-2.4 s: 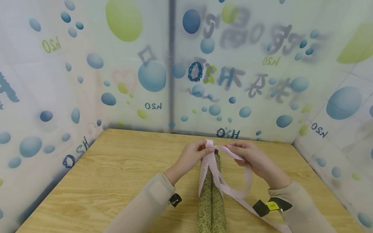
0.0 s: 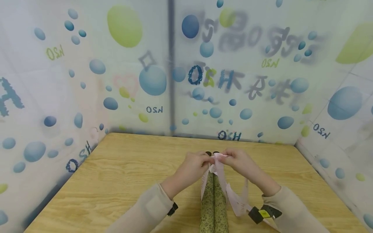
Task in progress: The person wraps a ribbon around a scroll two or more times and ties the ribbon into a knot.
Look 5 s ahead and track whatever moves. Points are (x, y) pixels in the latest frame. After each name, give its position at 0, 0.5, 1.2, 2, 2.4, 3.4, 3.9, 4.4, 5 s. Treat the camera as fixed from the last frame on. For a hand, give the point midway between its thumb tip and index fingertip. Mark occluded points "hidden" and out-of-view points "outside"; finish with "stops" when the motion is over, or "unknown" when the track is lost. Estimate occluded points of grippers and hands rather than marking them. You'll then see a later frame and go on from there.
pink ribbon: (216, 166) (216, 165) (218, 164) (216, 163) (217, 164) (214, 186) (213, 193) stops
left hand: (210, 163) (211, 165) (196, 154) (163, 148) (147, 145) (122, 158) (117, 166) (121, 168) (182, 177)
right hand: (215, 159) (218, 158) (227, 161) (266, 159) (280, 159) (303, 184) unknown

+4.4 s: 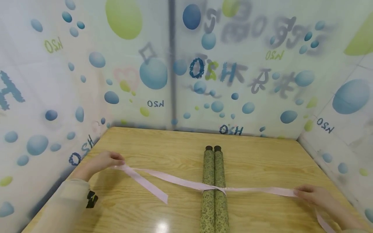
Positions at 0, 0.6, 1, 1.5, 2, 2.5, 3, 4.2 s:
left hand: (123, 162) (183, 172) (194, 189) (186, 184) (181, 183) (189, 163) (195, 155) (203, 149)
right hand: (292, 190) (239, 177) (230, 190) (235, 192) (240, 193) (245, 184) (244, 183) (267, 181)

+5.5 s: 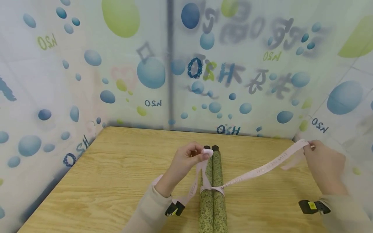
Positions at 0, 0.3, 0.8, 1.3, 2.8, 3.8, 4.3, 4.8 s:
left hand: (204, 156) (203, 156) (202, 155) (201, 154) (180, 168) (202, 195) (223, 207) unknown
right hand: (305, 145) (266, 132) (206, 147) (208, 144) (203, 147) (204, 148) (205, 151) (204, 153)

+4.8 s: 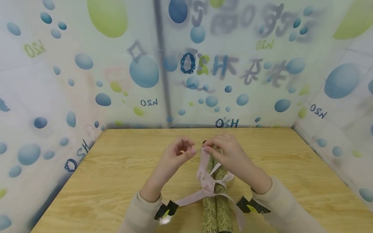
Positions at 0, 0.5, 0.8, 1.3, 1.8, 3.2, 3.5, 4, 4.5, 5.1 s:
pink ribbon: (210, 183) (207, 183) (207, 184) (204, 183) (202, 183) (205, 184) (205, 183) (205, 182) (206, 183) (206, 186)
right hand: (200, 150) (204, 159) (209, 199) (206, 197) (213, 197) (245, 183) (211, 193) (212, 200) (217, 202) (217, 202)

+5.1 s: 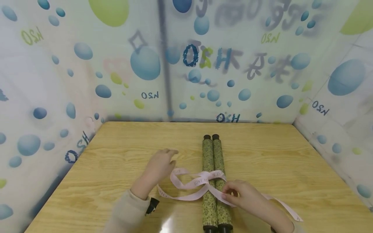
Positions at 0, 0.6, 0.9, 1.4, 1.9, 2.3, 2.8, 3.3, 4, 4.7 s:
pink ribbon: (207, 181) (213, 182) (217, 179) (216, 180) (220, 178) (217, 176) (217, 175) (215, 173) stops
left hand: (177, 161) (212, 186) (212, 183) (216, 178) (218, 170) (213, 170) (214, 170) (210, 171) (205, 172) (205, 170)
right hand: (218, 197) (222, 184) (221, 175) (215, 174) (216, 172) (215, 173) (216, 167) (218, 162) (223, 169) (238, 165)

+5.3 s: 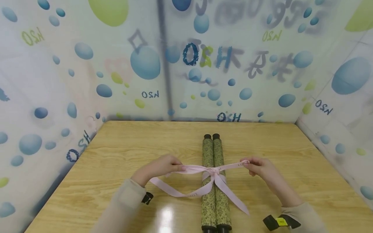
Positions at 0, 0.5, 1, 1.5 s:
left hand: (181, 172) (171, 173) (167, 173) unknown
right hand: (239, 163) (248, 172) (254, 175) unknown

